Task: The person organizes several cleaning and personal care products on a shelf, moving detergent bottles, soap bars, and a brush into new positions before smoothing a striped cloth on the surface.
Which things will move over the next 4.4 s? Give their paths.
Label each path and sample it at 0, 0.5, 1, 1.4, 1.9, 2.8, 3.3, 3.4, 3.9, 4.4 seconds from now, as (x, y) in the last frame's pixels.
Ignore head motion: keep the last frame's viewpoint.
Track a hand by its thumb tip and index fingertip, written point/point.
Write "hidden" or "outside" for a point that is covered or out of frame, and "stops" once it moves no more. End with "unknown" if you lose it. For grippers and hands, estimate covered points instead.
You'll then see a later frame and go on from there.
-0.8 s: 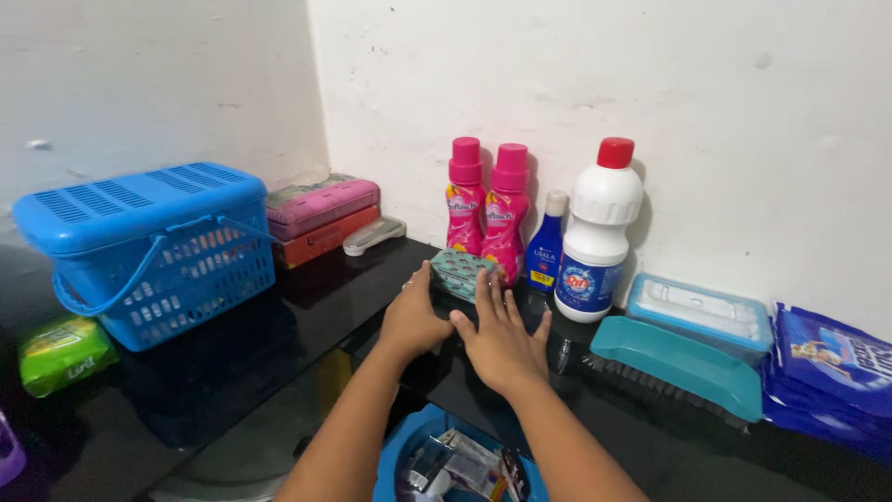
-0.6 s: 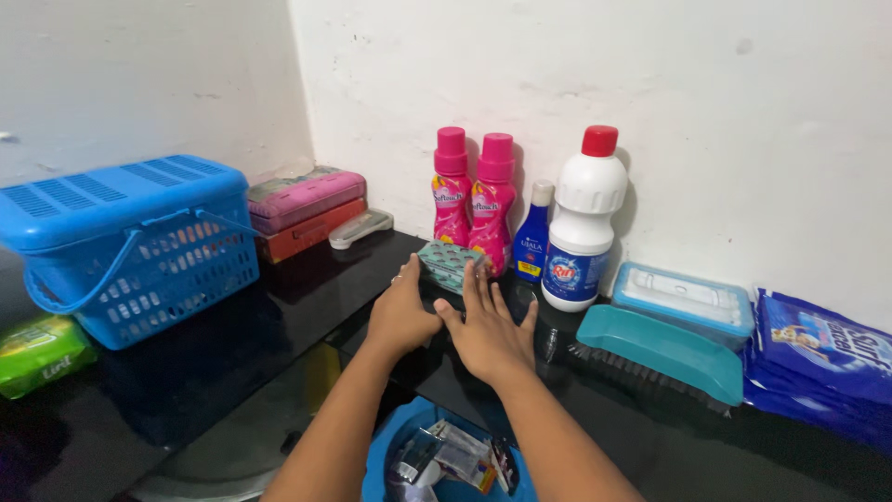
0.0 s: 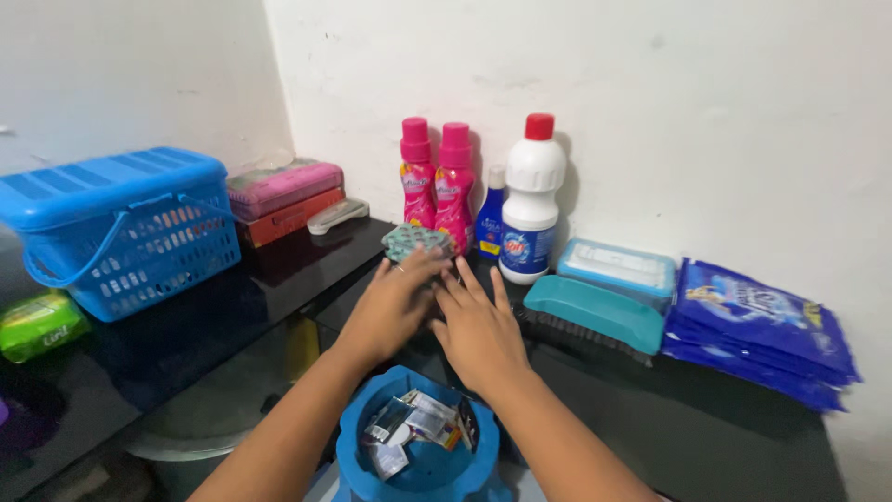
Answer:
left hand: (432, 295)/(445, 263) (601, 415)/(576, 329) (579, 435)/(575, 379) (534, 483)/(552, 403) (456, 478)/(475, 405) (469, 444)/(474, 374) (503, 438)/(518, 384) (507, 441)/(518, 383) (476, 474)/(512, 388) (523, 452)/(510, 391)
right hand: (436, 327)/(438, 290) (599, 378)/(596, 326) (626, 429)/(600, 384) (605, 466)/(593, 409) (561, 486)/(577, 419) (561, 453)/(566, 400) (588, 478)/(600, 410) (591, 493)/(599, 420) (603, 491)/(599, 415) (542, 441)/(565, 392)

